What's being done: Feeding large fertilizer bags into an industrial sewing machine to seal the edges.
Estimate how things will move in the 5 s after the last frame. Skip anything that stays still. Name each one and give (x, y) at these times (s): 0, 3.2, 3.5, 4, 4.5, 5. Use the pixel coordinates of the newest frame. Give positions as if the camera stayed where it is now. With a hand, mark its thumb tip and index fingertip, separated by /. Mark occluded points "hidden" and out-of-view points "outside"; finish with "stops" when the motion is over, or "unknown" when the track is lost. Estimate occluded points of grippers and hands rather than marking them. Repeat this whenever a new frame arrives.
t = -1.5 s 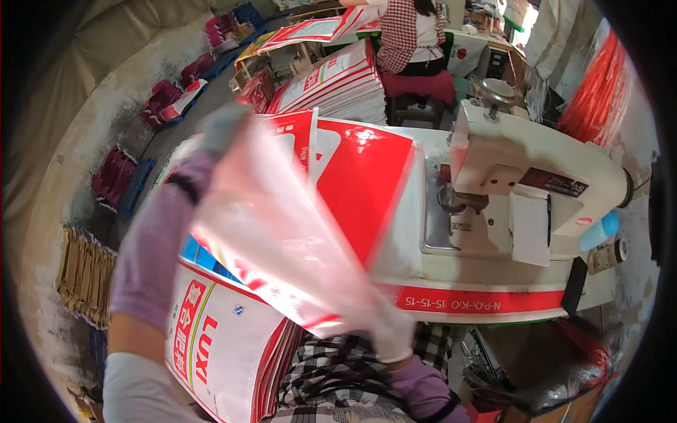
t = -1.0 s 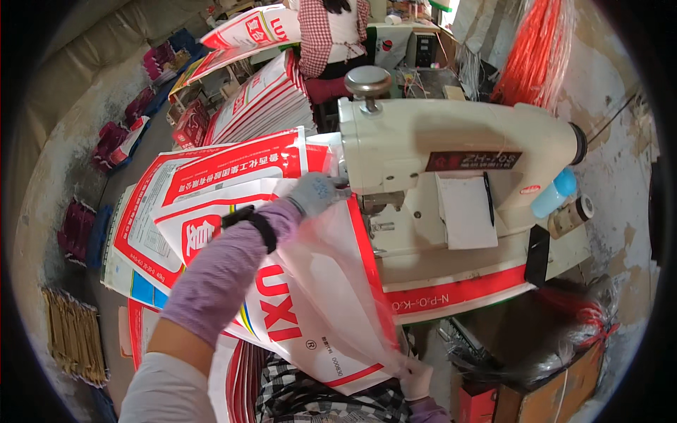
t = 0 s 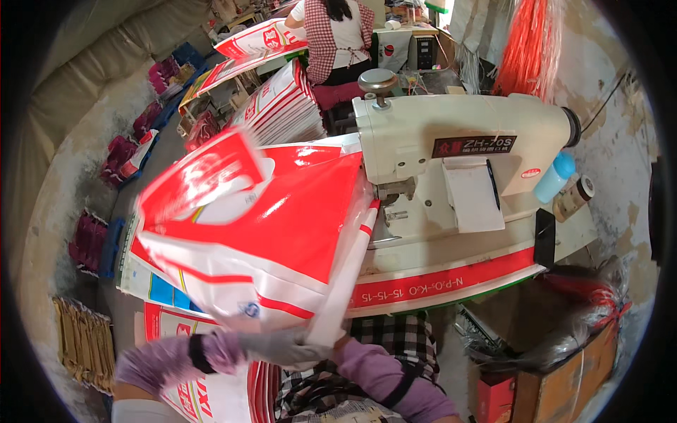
red and white LUXI fertilizer bag: (259, 227) (266, 232) (240, 247) (263, 241) (258, 203) (175, 268)
left hand: (309, 338)/(308, 355) (341, 314)/(343, 277) (331, 233)/(334, 211) (353, 331)/(366, 312) (204, 296)/(210, 275) (190, 378)/(195, 376)
right hand: (314, 299)/(322, 277) (330, 348)/(333, 347) (329, 351)/(340, 354) (365, 344)/(367, 344) (330, 319)/(336, 313) (275, 240)/(283, 222)

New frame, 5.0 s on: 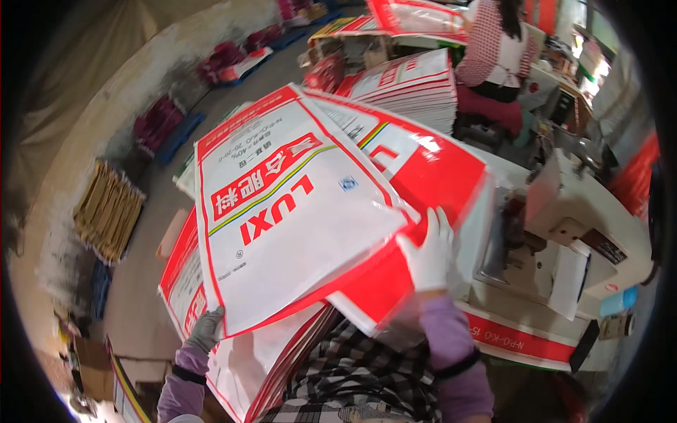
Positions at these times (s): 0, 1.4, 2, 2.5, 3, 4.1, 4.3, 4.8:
red and white LUXI fertilizer bag: (284, 201) (267, 326) stops
red and white LUXI fertilizer bag: (402, 169) (406, 220) (401, 208) (384, 204) (378, 225) (291, 234) (466, 277) (509, 290)
left hand: (220, 306)/(224, 304) (414, 295)/(419, 290) (389, 275)/(391, 272) (382, 281)/(365, 290) (267, 339)/(273, 327) (272, 91)/(282, 87) (474, 190)/(483, 190) (481, 230)/(489, 235)
right hand: (412, 231)/(429, 218) (438, 296)/(430, 295) (386, 300)/(398, 289) (371, 312)/(365, 305) (459, 237)/(467, 231) (354, 336)/(362, 308) (453, 378)/(468, 364) (432, 409)/(435, 398)

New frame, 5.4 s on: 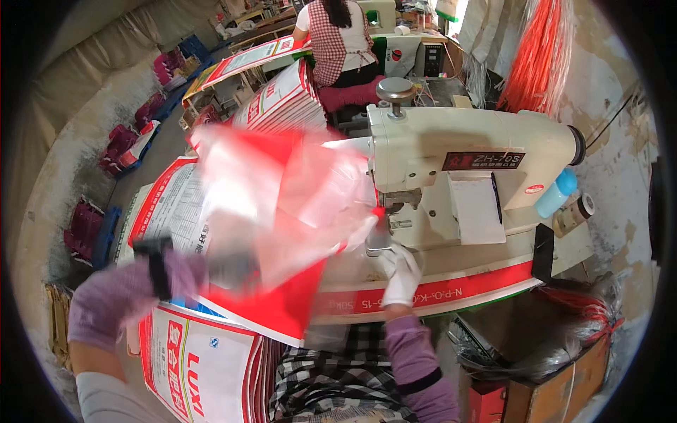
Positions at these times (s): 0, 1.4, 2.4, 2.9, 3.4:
red and white LUXI fertilizer bag: (280, 206) (276, 237) (266, 248) (271, 239) (271, 253)
left hand: (249, 280)/(241, 278) (390, 381)/(391, 379) (350, 352)/(350, 342) (368, 376)/(363, 362) (362, 383)/(373, 375)
right hand: (379, 252)/(372, 244) (371, 248)/(381, 224) (375, 342)/(373, 325) (373, 292)/(386, 258) (364, 247)/(367, 254)

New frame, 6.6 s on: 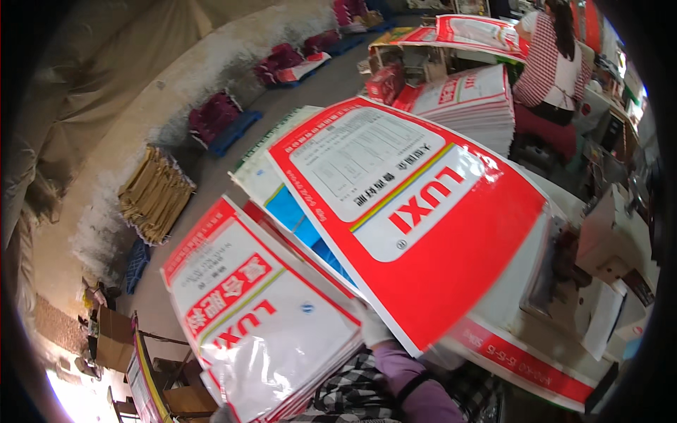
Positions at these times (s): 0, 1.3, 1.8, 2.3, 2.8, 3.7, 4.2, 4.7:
red and white LUXI fertilizer bag: (254, 312) (282, 289) stops
red and white LUXI fertilizer bag: (407, 201) (396, 194) (395, 194) (386, 227) (380, 234) (425, 287) (447, 226) (434, 220)
left hand: (226, 385)/(228, 384) (438, 295)/(435, 299) (420, 303)/(405, 312) (284, 348)/(293, 338) (283, 336)/(279, 323) (525, 245)/(532, 244) (493, 293)/(504, 282) (442, 347)/(423, 347)
right hand: (362, 307)/(367, 291) (460, 336)/(483, 319) (405, 337)/(407, 326) (526, 276)/(530, 275) (519, 294)/(522, 291) outside/(480, 413) (481, 379)/(493, 361) (454, 322)/(458, 309)

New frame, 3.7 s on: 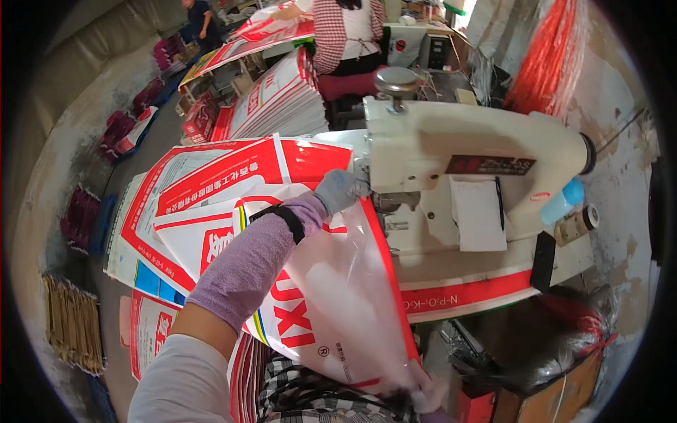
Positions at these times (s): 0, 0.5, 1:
red and white LUXI fertilizer bag: (296, 280) (281, 221) (267, 222)
left hand: (356, 199)/(363, 194) (346, 257)/(353, 241) (297, 331)/(287, 338)
right hand: (415, 375)/(420, 359) (384, 335)/(381, 315) (311, 303)/(309, 290)

